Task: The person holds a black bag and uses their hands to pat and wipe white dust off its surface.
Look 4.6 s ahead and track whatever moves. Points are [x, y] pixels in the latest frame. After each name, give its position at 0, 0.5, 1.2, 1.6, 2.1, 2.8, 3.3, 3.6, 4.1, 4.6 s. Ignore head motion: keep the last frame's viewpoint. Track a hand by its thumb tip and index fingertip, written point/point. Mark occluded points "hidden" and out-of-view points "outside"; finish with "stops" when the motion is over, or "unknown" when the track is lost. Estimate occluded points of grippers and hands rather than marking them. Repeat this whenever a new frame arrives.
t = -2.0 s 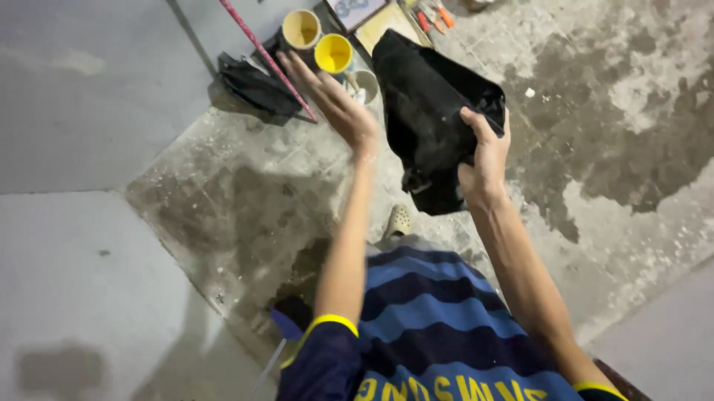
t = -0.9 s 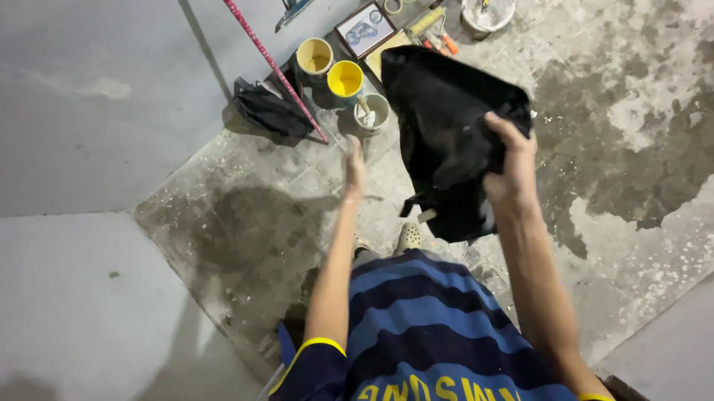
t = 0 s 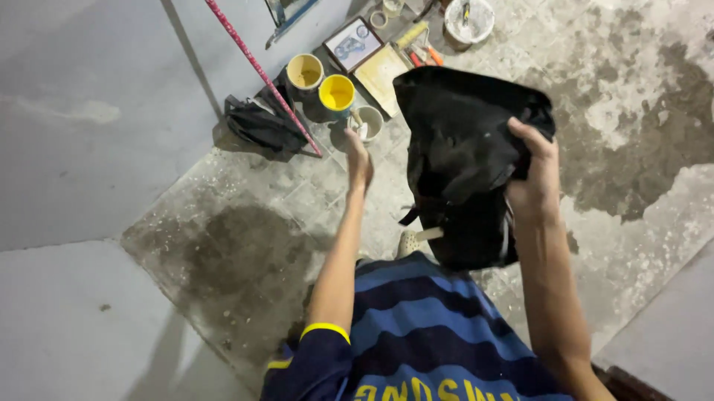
black flap bag with keychain: [469, 162] [463, 132] [436, 158] [440, 160] [439, 137] [357, 138] [350, 130] [335, 122] [346, 133] [351, 147]
left hand: [350, 128]/[353, 114] [328, 140]/[318, 128] [380, 141]/[379, 125] [391, 142]/[361, 92] [408, 133]/[379, 135] [341, 125]/[335, 133] [335, 125]/[328, 133] [308, 111]/[308, 119] [329, 127]/[322, 128] [341, 133]/[328, 140]
right hand: [510, 120]/[506, 111] [511, 115]/[503, 109] [472, 119]/[463, 111] [512, 115]/[505, 109] [521, 76]/[557, 49] [391, 183]/[406, 150] [365, 175]/[388, 138] [396, 159]/[411, 123] [425, 100]/[440, 68] [366, 124]/[363, 89]

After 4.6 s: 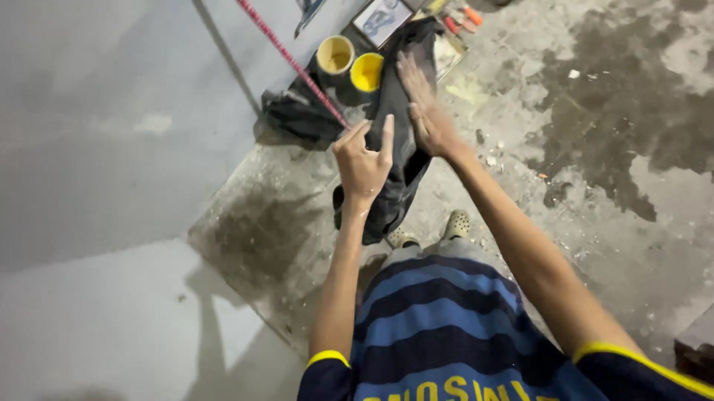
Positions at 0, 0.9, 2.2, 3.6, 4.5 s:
black flap bag with keychain: [398, 134] [431, 92] [390, 66] [383, 133] [581, 19]
left hand: [388, 121]/[374, 129] [399, 67]/[389, 82] [313, 7]/[310, 23] [381, 95]/[366, 74] [554, 11]/outside
right hand: [410, 108]/[404, 71] [421, 175]/[422, 112] [411, 213]/[398, 187] [443, 108]/[441, 31] outside

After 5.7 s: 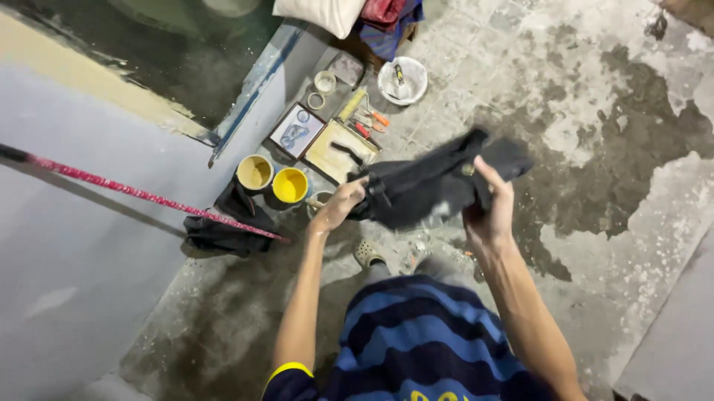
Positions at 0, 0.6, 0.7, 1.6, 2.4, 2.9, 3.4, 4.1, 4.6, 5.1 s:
black flap bag with keychain: [433, 184] [506, 97] [496, 111] outside outside outside outside outside outside outside
left hand: [375, 196]/[371, 180] [481, 105]/[492, 83] [496, 80]/[502, 59] outside outside outside outside outside outside outside
right hand: [482, 161]/[482, 156] [529, 53]/outside [539, 81]/[534, 28] outside outside outside outside outside outside outside

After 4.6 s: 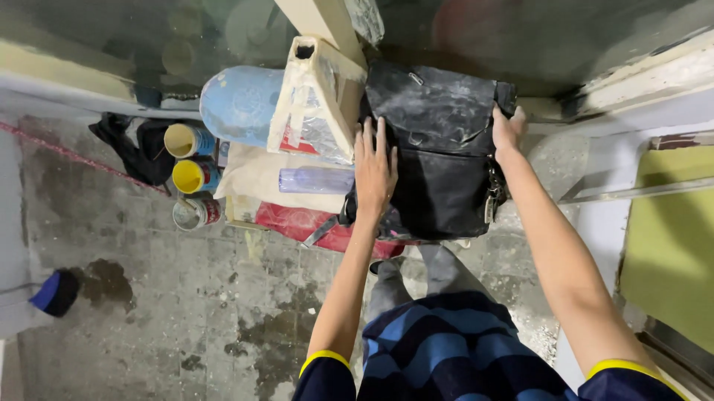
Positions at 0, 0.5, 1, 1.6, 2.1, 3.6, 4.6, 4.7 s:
black flap bag with keychain: [433, 150] [442, 155] [441, 150] [453, 146] [453, 146] [453, 146] hidden hidden
left hand: [394, 149]/[378, 120] [393, 167]/[383, 139] [398, 188]/[388, 161] [360, 249]/[344, 224] [328, 350]/[309, 328] outside outside outside
right hand: [494, 108]/[504, 111] [508, 140]/[507, 141] [479, 179]/[507, 156] [425, 251]/[429, 235] [409, 326]/[411, 307] outside outside outside

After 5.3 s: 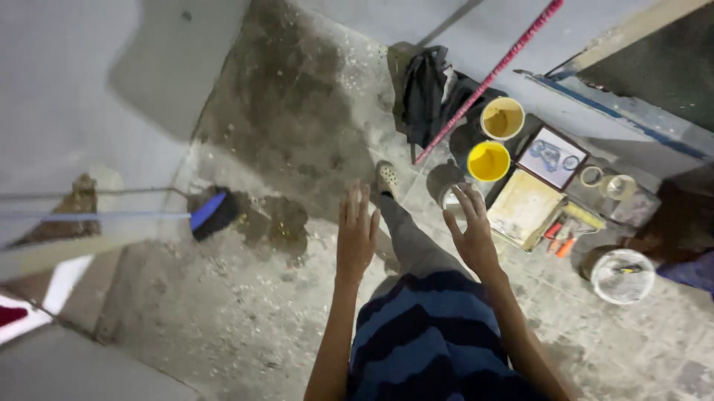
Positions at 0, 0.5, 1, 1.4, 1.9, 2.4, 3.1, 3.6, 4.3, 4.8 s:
black backpack with orange stripe: [433, 98] [433, 98] [433, 98] [433, 98] [421, 84] [367, 58] [361, 56] [364, 130] [407, 142] [367, 173]
left hand: [378, 212]/[365, 186] [357, 96]/[351, 73] [363, 72]/[361, 56] [367, 77]/[367, 66] [370, 72]/[367, 63] [350, 57]/[342, 65] [321, 58]/[303, 68] [323, 104]/[313, 113] [333, 93]/[335, 91] [352, 150]/[340, 151]
right hand: [444, 215]/[454, 189] [413, 109]/[423, 88] [416, 97]/[425, 89] [426, 90]/[452, 80] [401, 103]/[416, 99] [348, 100]/[354, 86] [409, 62]/[439, 81] [416, 140]/[422, 142] [444, 210]/[451, 212] [370, 218]/[383, 213]

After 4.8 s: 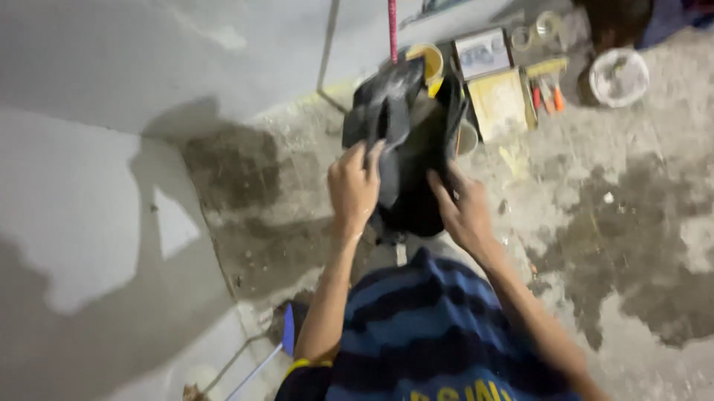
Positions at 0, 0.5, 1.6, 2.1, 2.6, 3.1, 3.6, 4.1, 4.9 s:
black backpack with orange stripe: [402, 147] [406, 144] [522, 154] [540, 194] [527, 183] [518, 122] [515, 119] [519, 115] [565, 138]
left hand: [380, 139]/[370, 152] [428, 146]/[401, 142] [506, 125]/[487, 132] [522, 175]/[506, 177] [522, 167]/[503, 173] [523, 100]/[500, 113] [520, 54]/[492, 61] [514, 39]/[478, 43] [523, 66]/[472, 81]
right hand: [435, 172]/[438, 162] [404, 188]/[414, 162] [527, 170]/[527, 137] [623, 98]/[646, 59] [672, 126]/outside [634, 146]/[656, 104] [556, 162]/[576, 139] [585, 118]/[572, 105] [513, 141]/[517, 122]

